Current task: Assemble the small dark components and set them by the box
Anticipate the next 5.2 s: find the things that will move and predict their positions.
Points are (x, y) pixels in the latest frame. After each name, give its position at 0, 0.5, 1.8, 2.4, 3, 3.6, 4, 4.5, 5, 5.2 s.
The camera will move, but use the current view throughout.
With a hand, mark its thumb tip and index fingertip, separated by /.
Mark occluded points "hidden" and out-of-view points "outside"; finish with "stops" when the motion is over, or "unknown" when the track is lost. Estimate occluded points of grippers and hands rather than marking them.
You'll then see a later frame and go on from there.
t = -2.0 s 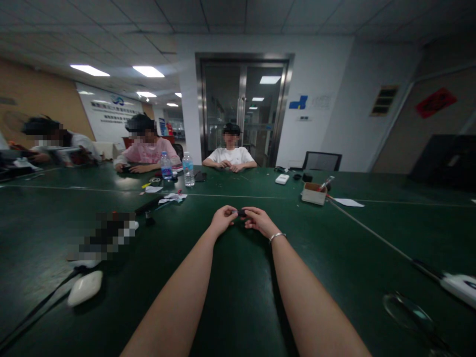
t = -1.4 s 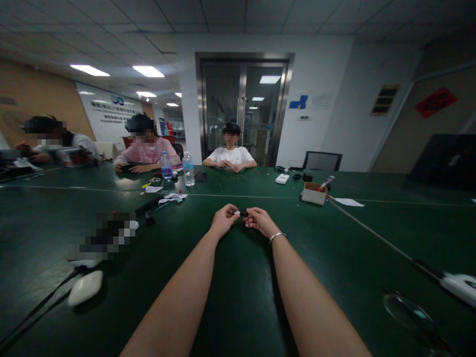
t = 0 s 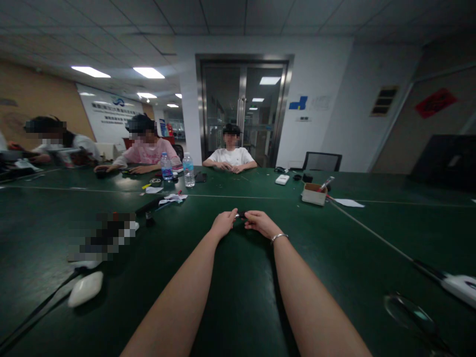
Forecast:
left hand: (237, 208)/(235, 223) (238, 209)/(237, 222) (240, 214)/(238, 213) stops

